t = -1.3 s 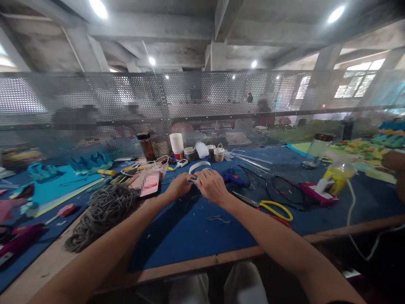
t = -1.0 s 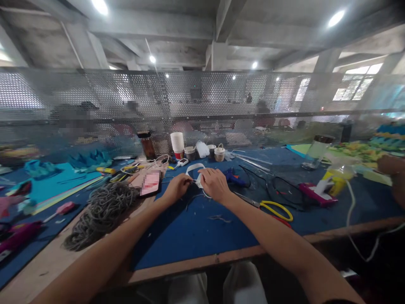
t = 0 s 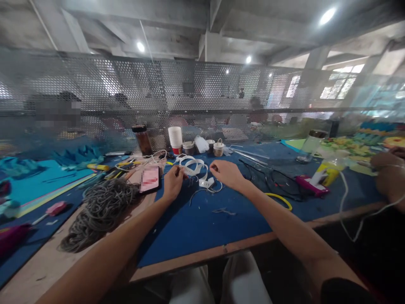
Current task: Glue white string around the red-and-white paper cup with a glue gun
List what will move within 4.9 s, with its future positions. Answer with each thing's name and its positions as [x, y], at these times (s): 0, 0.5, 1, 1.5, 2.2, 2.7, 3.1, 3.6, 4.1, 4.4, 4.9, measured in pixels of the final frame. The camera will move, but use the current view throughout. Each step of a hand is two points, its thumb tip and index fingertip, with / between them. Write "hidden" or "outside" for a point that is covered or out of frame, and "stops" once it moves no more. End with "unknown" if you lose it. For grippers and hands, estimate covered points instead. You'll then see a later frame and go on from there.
left hand: [185, 167]/[185, 170] [186, 167]/[186, 172] [188, 171]/[186, 171] [197, 178]/[194, 159] [187, 175]/[195, 172] stops
right hand: [212, 169]/[211, 171] [211, 182]/[213, 184] [206, 182]/[209, 183] [209, 173]/[208, 174] [209, 175]/[209, 174] [216, 169]/[215, 167] stops

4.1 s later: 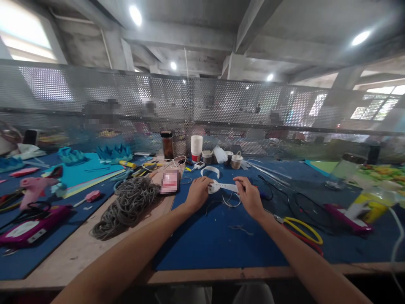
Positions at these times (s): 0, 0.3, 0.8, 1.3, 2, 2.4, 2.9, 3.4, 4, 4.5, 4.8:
white ribbon strip: [219, 187] [219, 186] [219, 187] [219, 187] [219, 187] [219, 187] [221, 189] [221, 195] stops
red-and-white paper cup: hidden hidden hidden hidden hidden hidden hidden [195, 141] [198, 141] [197, 139] [198, 131]
left hand: [206, 185]/[214, 184] [206, 186]/[215, 184] [207, 186]/[215, 184] [207, 186]/[215, 185] [206, 186]/[215, 185] [206, 186]/[215, 184] [220, 192]/[219, 189] stops
right hand: [238, 183]/[234, 180] [237, 183]/[234, 180] [237, 183]/[233, 180] [236, 184]/[233, 181] [236, 184]/[233, 181] [237, 184]/[233, 180] [234, 183]/[231, 180] [199, 146]/[198, 138] [198, 142]/[199, 143] [196, 139]/[200, 140] [197, 131]/[201, 132]

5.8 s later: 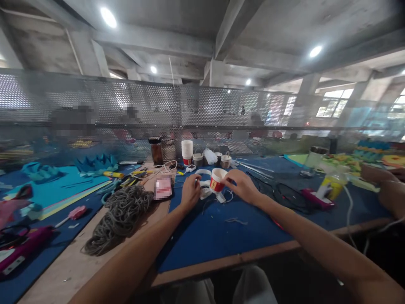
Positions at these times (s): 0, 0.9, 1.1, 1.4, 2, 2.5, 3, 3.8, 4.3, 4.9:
white ribbon strip: [206, 192] [208, 188] [212, 187] [210, 184] [207, 185] [207, 187] [201, 190] stops
red-and-white paper cup: [218, 180] [222, 182] [226, 180] [225, 180] [220, 184] [217, 197] [218, 200] stops
tangled bundle of grey string: [120, 215] [120, 215] [120, 215] [120, 215] [120, 215] [120, 215] [120, 215] [130, 210] [131, 205] [131, 205]
left hand: [198, 181]/[202, 178] [208, 182]/[207, 180] [216, 196]/[214, 185] [207, 189]/[209, 188] [207, 188]/[210, 180] [206, 181]/[206, 176] [183, 187]/[186, 184] [150, 207]/[144, 206] [139, 202]/[140, 202] [124, 205]/[111, 196]
right hand: [222, 182]/[225, 183] [226, 186]/[228, 187] [229, 184]/[231, 184] [228, 184]/[230, 185] [224, 190]/[227, 190] [222, 195]/[224, 196] [224, 196]/[222, 193] [223, 195]/[222, 192] [224, 193]/[223, 191] [225, 193]/[224, 189]

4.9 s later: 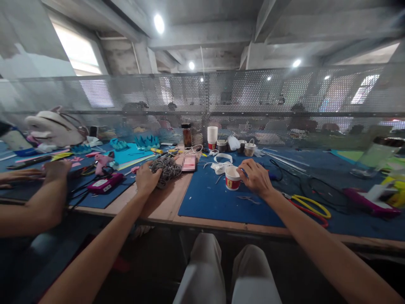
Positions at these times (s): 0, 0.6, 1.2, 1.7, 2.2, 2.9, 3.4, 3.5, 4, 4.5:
red-and-white paper cup: [233, 178] [233, 178] [220, 176] [232, 178] stops
tangled bundle of grey string: [165, 170] [165, 172] [164, 175] [161, 178] [163, 174] [161, 178] stops
left hand: [160, 168]/[153, 161] [154, 162]/[155, 165] [153, 161]/[160, 165] [155, 166]/[161, 165] [153, 165]/[158, 161] [159, 164]/[160, 158] [163, 166]/[163, 160] [162, 166]/[162, 160] [165, 167]/[164, 161] [166, 167]/[167, 162]
right hand: [239, 170]/[239, 169] [239, 170]/[240, 169] [214, 178]/[214, 176] [166, 174]/[164, 165] [179, 165]/[176, 164] [173, 168]/[172, 164] [173, 170]/[173, 171] [175, 168]/[175, 170] [171, 168]/[176, 174] [173, 168]/[175, 168]

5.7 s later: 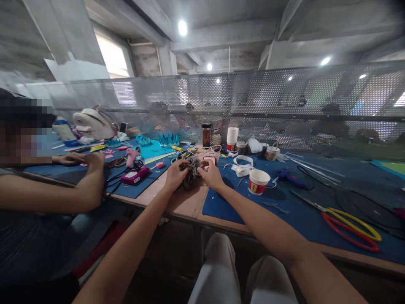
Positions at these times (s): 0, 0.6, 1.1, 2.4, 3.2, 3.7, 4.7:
tangled bundle of grey string: [192, 172] [194, 175] [199, 179] [193, 175] [196, 175] [195, 178] [193, 181]
left hand: [189, 168]/[191, 164] [192, 166]/[192, 165] [196, 171]/[197, 171] [189, 174]/[190, 174] [198, 174]/[193, 161] [189, 163]/[190, 163] [192, 162]/[192, 161]
right hand: [199, 168]/[201, 163] [202, 164]/[201, 165] [217, 168]/[215, 172] [200, 173]/[199, 172] [204, 170]/[205, 170] [213, 162]/[212, 163] [218, 154]/[219, 156]

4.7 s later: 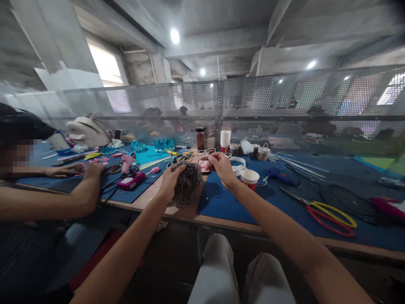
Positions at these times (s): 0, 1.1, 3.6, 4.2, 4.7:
tangled bundle of grey string: [187, 183] [216, 181] [212, 181] [212, 183] [214, 186]
left hand: [186, 165]/[186, 164] [214, 157]/[222, 159] unknown
right hand: [210, 156]/[210, 158] [226, 162]/[226, 164] [227, 168]/[224, 166] [230, 166]/[225, 161] [230, 163]/[229, 162]

